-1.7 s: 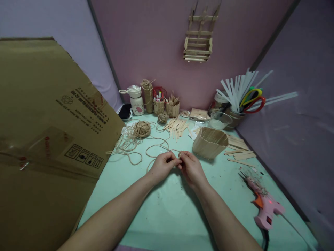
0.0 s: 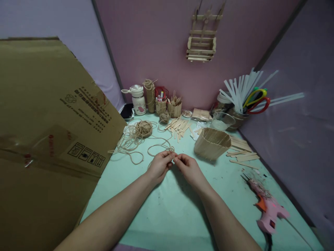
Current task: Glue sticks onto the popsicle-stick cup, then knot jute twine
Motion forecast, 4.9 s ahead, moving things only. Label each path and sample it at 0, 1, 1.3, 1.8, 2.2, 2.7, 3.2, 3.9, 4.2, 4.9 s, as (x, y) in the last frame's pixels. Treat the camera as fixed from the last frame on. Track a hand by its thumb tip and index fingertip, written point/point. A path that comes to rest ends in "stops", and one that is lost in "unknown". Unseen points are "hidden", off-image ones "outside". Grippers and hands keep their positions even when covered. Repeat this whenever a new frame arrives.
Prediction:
right hand: (174, 158)/(175, 164) (180, 154)/(178, 157) (178, 155)/(177, 159) (176, 159)/(176, 163) (181, 155)/(180, 151) (181, 155)/(178, 158) stops

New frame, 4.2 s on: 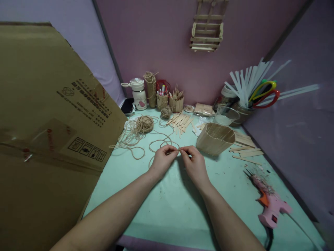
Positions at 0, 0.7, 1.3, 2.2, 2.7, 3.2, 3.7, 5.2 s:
jute twine strand: (178, 149) (180, 148) (179, 150) (183, 153) (181, 150) (182, 151) (184, 155) (182, 152)
left hand: (179, 151)/(178, 152) (180, 150)/(179, 150) (180, 151)/(180, 153) (180, 157)/(181, 159) (179, 153)/(182, 151) (179, 154)/(182, 152) (183, 157)/(185, 158) (184, 153)/(182, 154)
right hand: (181, 149)/(179, 152) (183, 150)/(180, 150) (183, 152)/(181, 154) (186, 146)/(186, 149) (181, 148)/(183, 146) (186, 149)/(183, 147) (183, 147)/(185, 150) (183, 147)/(183, 150)

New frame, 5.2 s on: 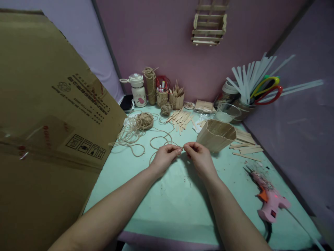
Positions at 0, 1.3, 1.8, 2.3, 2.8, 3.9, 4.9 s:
left hand: (184, 150)/(183, 151) (181, 151)/(181, 153) (180, 148)/(180, 149) (182, 151)/(184, 153) (182, 149)/(181, 150) (180, 149)/(181, 151) (176, 149)/(179, 151)

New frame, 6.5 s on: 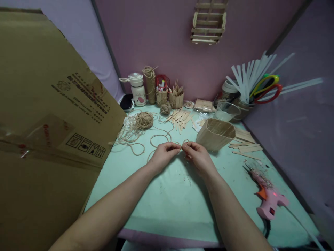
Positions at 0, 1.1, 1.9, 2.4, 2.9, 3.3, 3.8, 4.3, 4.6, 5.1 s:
right hand: (182, 144)/(184, 149) (186, 141)/(188, 145) (189, 142)/(189, 140) (182, 146)/(179, 149) (181, 144)/(182, 147) (182, 145)/(186, 143) (182, 145)/(185, 142) (183, 145)/(184, 146) (183, 145)/(181, 145) (181, 145)/(179, 146)

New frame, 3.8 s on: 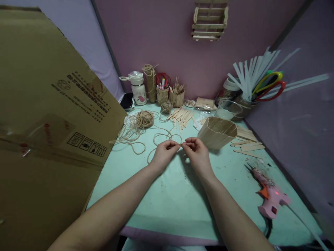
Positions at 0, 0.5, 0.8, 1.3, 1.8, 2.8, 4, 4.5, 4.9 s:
right hand: (182, 143)/(186, 141) (183, 143)/(185, 144) (184, 143)/(182, 144) (182, 144)/(180, 144) (183, 146)/(181, 148) (186, 141)/(186, 144) (181, 145)/(181, 143) (183, 146)/(180, 142) (181, 146)/(178, 144)

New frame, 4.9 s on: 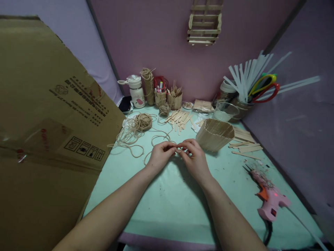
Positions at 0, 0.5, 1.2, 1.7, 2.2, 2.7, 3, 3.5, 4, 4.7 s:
right hand: (179, 149)/(176, 147) (181, 145)/(181, 147) (181, 146)/(179, 147) (180, 146)/(178, 146) (180, 147)/(178, 149) (179, 148)/(177, 151) (179, 146)/(178, 148) (181, 145)/(183, 148) (184, 142)/(185, 144) (183, 143)/(184, 147)

